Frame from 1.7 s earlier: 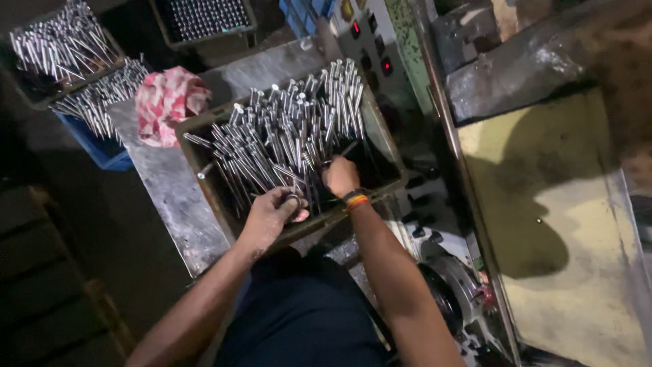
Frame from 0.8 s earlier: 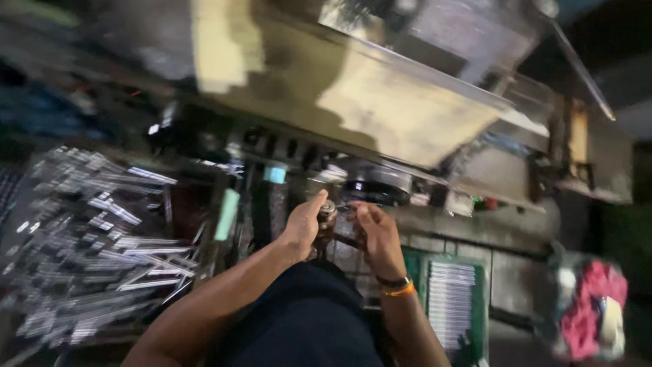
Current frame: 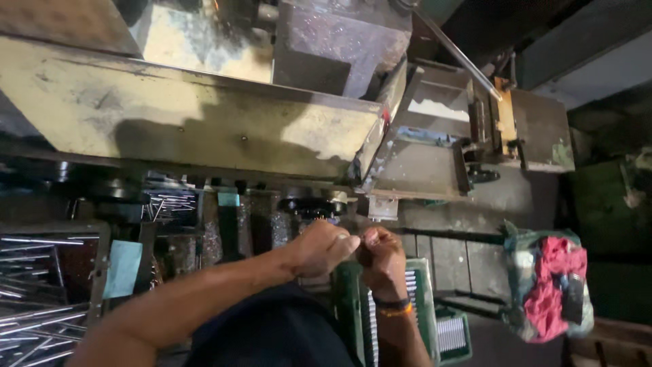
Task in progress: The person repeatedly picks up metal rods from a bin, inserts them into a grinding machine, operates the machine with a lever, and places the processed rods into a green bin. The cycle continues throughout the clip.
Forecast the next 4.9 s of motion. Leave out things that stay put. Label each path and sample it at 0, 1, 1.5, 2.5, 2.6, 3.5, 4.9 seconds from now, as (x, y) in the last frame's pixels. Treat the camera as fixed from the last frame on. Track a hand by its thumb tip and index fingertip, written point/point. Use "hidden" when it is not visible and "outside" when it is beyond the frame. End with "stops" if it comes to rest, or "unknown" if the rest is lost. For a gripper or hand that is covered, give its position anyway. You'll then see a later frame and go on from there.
steel tailstock lever: (458, 56) (462, 63) (461, 73) (468, 68) (471, 77) (462, 52) hidden
steel rod: hidden (274, 13) (280, 12) outside outside hidden hidden
steel rod: hidden outside outside outside outside (302, 45) (412, 355)
left hand: (351, 243)/(336, 254) outside outside outside outside outside (445, 312)/(423, 327)
right hand: (370, 231)/(368, 241) (474, 137)/(498, 102) (481, 116)/(494, 112) (472, 139)/(517, 106) (459, 153)/(478, 130) (390, 353)/(349, 309) (429, 358)/(433, 353)

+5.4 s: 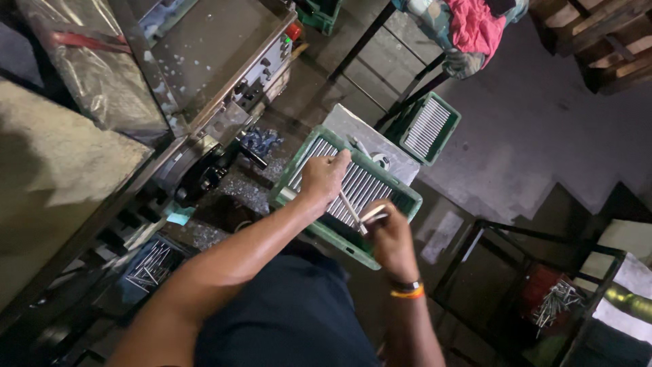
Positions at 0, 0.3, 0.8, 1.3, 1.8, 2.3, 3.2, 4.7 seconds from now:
flat metal snap gauge: (373, 213) (394, 212) (419, 195) (397, 204) stops
steel rod: (351, 211) (353, 215) (349, 206) (329, 200) stops
small metal driving clamp: hidden hidden (345, 174) (319, 174) stops
left hand: (347, 154)/(337, 184) (351, 156)/(341, 184) (354, 176)/(345, 167) (278, 183)/(270, 174) (174, 185)/(159, 172) (183, 179)/(168, 164) (172, 180)/(163, 170) (178, 177)/(169, 168)
right hand: (375, 228)/(370, 215) (397, 228)/(392, 209) (415, 200)/(427, 194) (349, 194)/(353, 187) (200, 171)/(203, 162) (195, 169)/(217, 158) (202, 169)/(222, 158) (210, 167)/(224, 154)

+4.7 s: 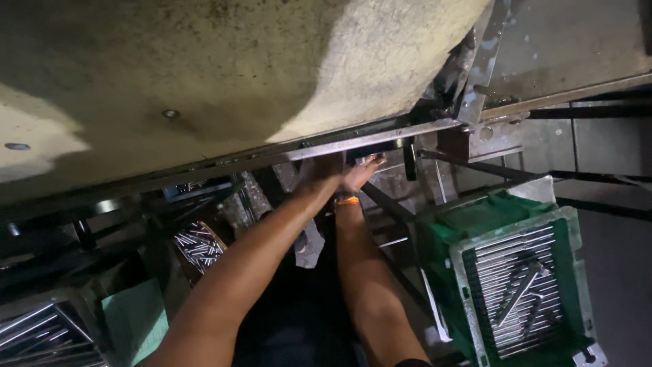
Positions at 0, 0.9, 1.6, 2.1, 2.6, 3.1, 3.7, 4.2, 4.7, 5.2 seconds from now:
steel rod: (515, 298) (515, 298) (515, 298) (515, 298) (515, 298) (496, 307) (551, 318) (574, 323) (515, 286) (466, 263)
small metal driving clamp: (534, 268) (534, 268) (534, 268) (534, 268) (534, 268) (515, 277) (561, 327) (584, 332) (539, 252) (284, 220)
dark hex key: (533, 311) (533, 311) (533, 311) (525, 290) (517, 269) (517, 280) (517, 294) hidden hidden hidden
left hand: (345, 148)/(340, 131) (341, 145)/(337, 131) (326, 163)/(332, 136) (248, 224)/(231, 193) (443, 273)/(443, 251) (524, 294)/(518, 268) (615, 359)/(578, 337) outside/(603, 343) (584, 233)/(567, 243) (277, 185)/(283, 208)
right hand: (360, 148)/(377, 144) (382, 147)/(365, 135) (462, 196)/(470, 174) (491, 185)/(493, 163) (579, 315)/(581, 307) (540, 336)/(554, 328) (603, 347)/(584, 348) (612, 351)/(584, 359) (520, 321)/(515, 311) (476, 281)/(493, 279)

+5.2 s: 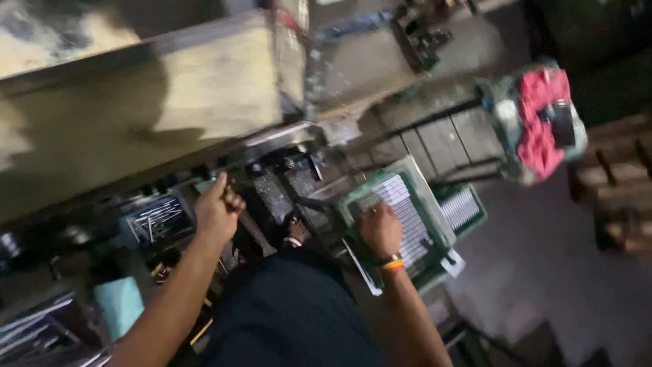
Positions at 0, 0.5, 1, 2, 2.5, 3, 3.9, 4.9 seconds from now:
small metal driving clamp: (230, 197) (137, 295) outside outside outside (114, 332) hidden hidden
dark hex key: hidden hidden (167, 233) (26, 329) (89, 365) (132, 297) hidden hidden
left hand: (221, 175)/(227, 188) (96, 292)/(115, 300) outside outside outside (93, 316)/(107, 331) (181, 289)/(176, 290) outside/(5, 317)
right hand: (368, 217)/(378, 213) (272, 238)/(273, 237) (177, 243)/(188, 232) outside/(39, 363) (96, 365)/outside (123, 288)/(125, 306) (231, 218)/(245, 236) (317, 190)/(328, 192)

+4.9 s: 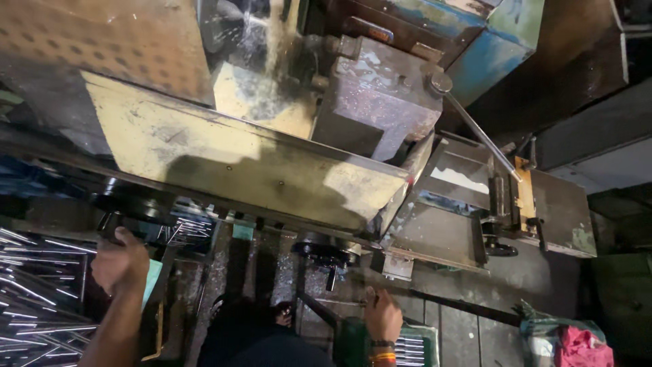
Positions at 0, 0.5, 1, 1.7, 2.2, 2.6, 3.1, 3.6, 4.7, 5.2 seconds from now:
steel tailstock lever: (484, 138) (484, 138) (484, 138) (483, 146) (476, 140) (472, 131) (476, 126) (476, 126) hidden hidden
steel rod: hidden hidden (271, 20) (298, 37) (308, 46) (303, 45) (311, 48) (326, 53) outside outside
steel rod: hidden hidden (222, 24) (300, 33) (277, 17) outside (278, 2) (278, 2) hidden hidden
small metal driving clamp: hidden hidden (252, 9) (252, 9) (265, 6) (250, 12) (243, 12) hidden hidden hidden
small metal driving clamp: hidden hidden (272, 89) (269, 51) (268, 36) (282, 22) (264, 18) (232, 10) hidden hidden
left hand: (122, 228)/(111, 240) (126, 220)/(117, 238) (282, 83)/(280, 91) (296, 34)/(296, 33) (278, 28)/(281, 25) (284, 17)/(285, 21) (273, 24)/(276, 31) outside outside outside
right hand: (371, 288)/(377, 296) (370, 296)/(375, 300) (413, 279)/(413, 277) (498, 196)/(515, 179) (497, 193)/(515, 189) (493, 193)/(514, 188) (451, 273)/(465, 257) (370, 288)/(372, 280) outside outside

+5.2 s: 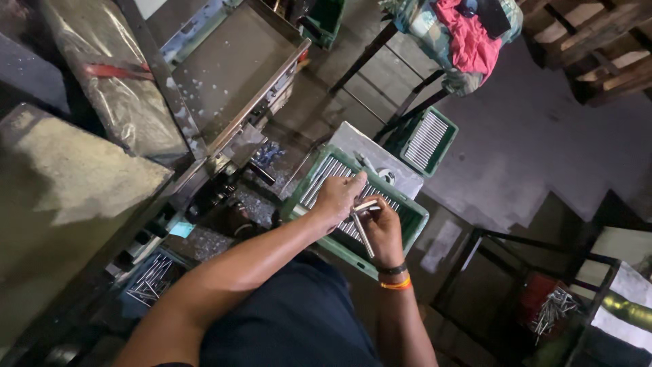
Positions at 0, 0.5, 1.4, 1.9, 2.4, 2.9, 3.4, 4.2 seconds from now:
flat metal snap gauge: (367, 206) (394, 231) (419, 210) (419, 210) (419, 210) hidden hidden hidden
steel rod: (362, 233) (367, 224) (346, 199) (334, 185) (344, 177) hidden hidden hidden
small metal driving clamp: hidden hidden hidden (328, 168) (142, 262) outside outside outside
left hand: (364, 174)/(357, 200) (363, 171)/(353, 197) (372, 194)/(353, 203) (315, 137)/(324, 159) (121, 245)/(142, 258) outside outside outside
right hand: (365, 216)/(362, 206) (400, 236)/(396, 227) (367, 206)/(360, 209) (341, 197)/(345, 198) (346, 192)/(349, 176) (125, 355)/(115, 355) outside outside

